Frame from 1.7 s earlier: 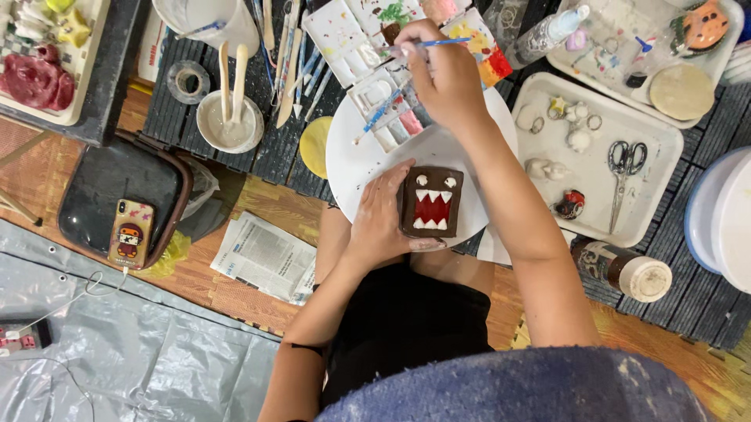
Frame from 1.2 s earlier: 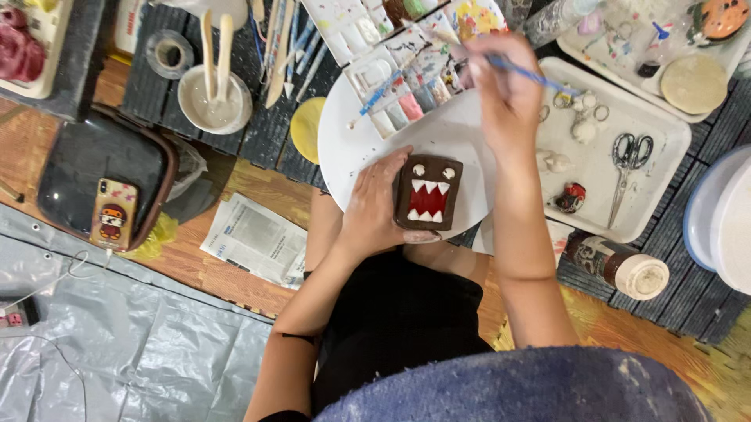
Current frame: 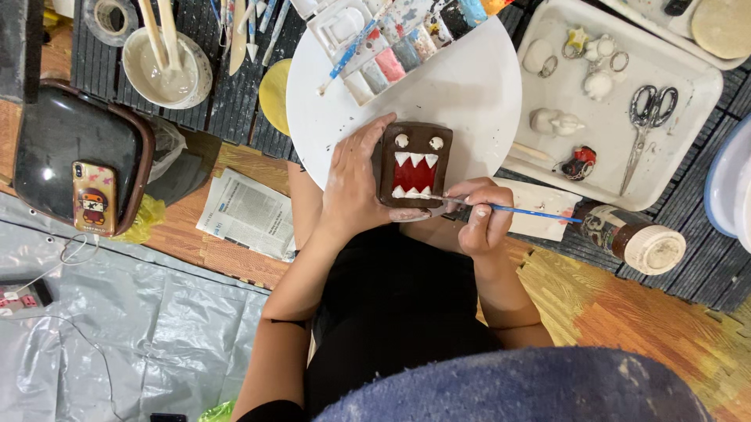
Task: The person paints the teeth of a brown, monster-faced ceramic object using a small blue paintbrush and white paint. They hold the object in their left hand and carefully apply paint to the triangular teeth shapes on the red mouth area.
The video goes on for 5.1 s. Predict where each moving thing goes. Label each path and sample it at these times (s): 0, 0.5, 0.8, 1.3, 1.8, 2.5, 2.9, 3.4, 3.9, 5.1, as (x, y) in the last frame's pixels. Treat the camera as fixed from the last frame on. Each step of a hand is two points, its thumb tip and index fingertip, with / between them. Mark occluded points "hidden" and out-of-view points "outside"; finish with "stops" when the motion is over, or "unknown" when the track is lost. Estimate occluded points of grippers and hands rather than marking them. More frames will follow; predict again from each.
small blue paintbrush: (502, 209) (509, 212) (505, 210) (502, 210) (504, 209) (500, 209) (512, 206) (506, 209) (520, 209) (510, 180)
right hand: (483, 204)/(474, 193) (484, 205)/(473, 193) (480, 204)/(478, 190) (468, 203)/(470, 190) (476, 203)/(477, 190) (471, 203)/(470, 192) (485, 200)/(484, 190) (479, 206)/(476, 195) (496, 203)/(491, 194) (477, 175)/(476, 176)

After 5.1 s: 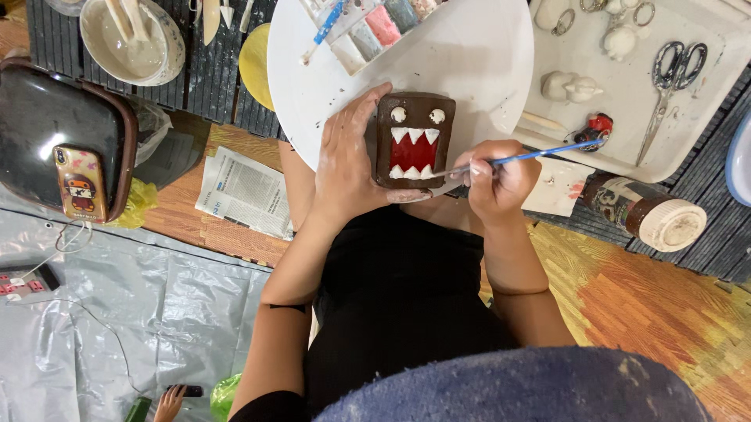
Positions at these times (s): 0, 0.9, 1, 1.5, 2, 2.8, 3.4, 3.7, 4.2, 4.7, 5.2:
small blue paintbrush: (516, 158) (511, 156) (521, 159) (505, 162) (471, 152) (480, 148) (481, 133) (467, 143) (484, 133) (465, 127) (475, 123)
right hand: (479, 154)/(478, 154) (471, 151)/(475, 152) (482, 152)/(481, 151) (466, 158)/(464, 152) (424, 151)/(434, 153) (439, 146)/(449, 151) (437, 133)/(445, 140) (426, 142)/(438, 148) (439, 140)/(442, 144) (423, 135)/(427, 142) (429, 129)/(435, 136)

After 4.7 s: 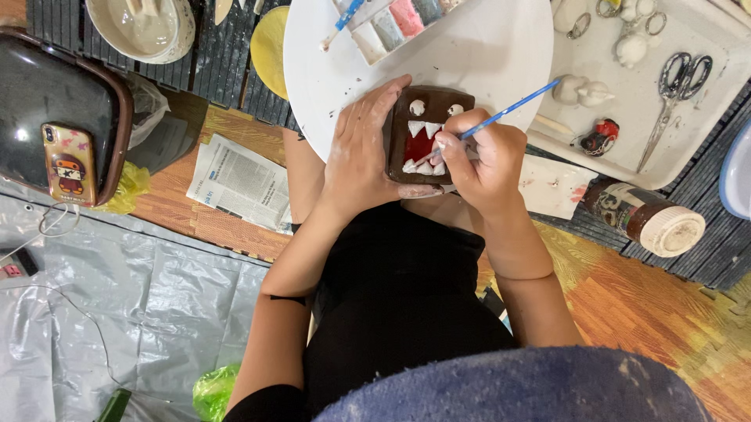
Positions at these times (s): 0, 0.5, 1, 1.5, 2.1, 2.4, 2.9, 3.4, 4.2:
small blue paintbrush: (486, 123) (496, 120) (506, 124) (498, 133) (511, 135) (512, 142) (514, 140) stops
right hand: (443, 129)/(446, 136) (450, 124)/(454, 130) (462, 127)/(464, 133) (454, 136)/(455, 142) (466, 139)/(468, 144) (461, 144)/(466, 146) (461, 140)/(466, 145) (459, 142)/(465, 145) (471, 141)/(470, 143)

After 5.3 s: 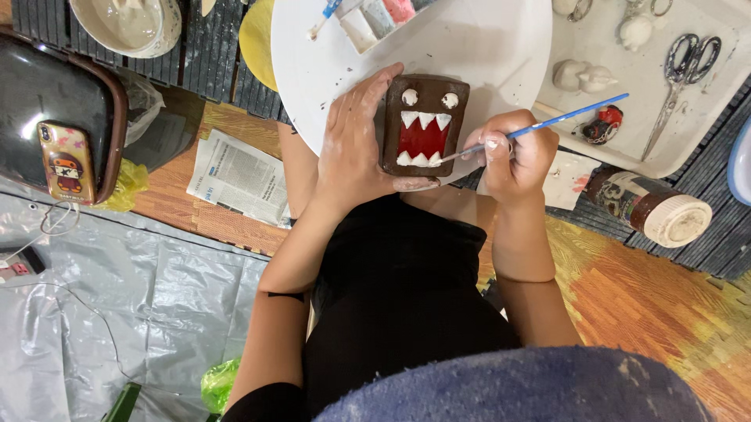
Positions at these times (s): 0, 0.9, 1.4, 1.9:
small blue paintbrush: (530, 129) (564, 122) (494, 125) (498, 122)
right hand: (494, 130)/(488, 136) (525, 125)/(513, 122) (450, 131)/(447, 134) (458, 124)/(456, 125)

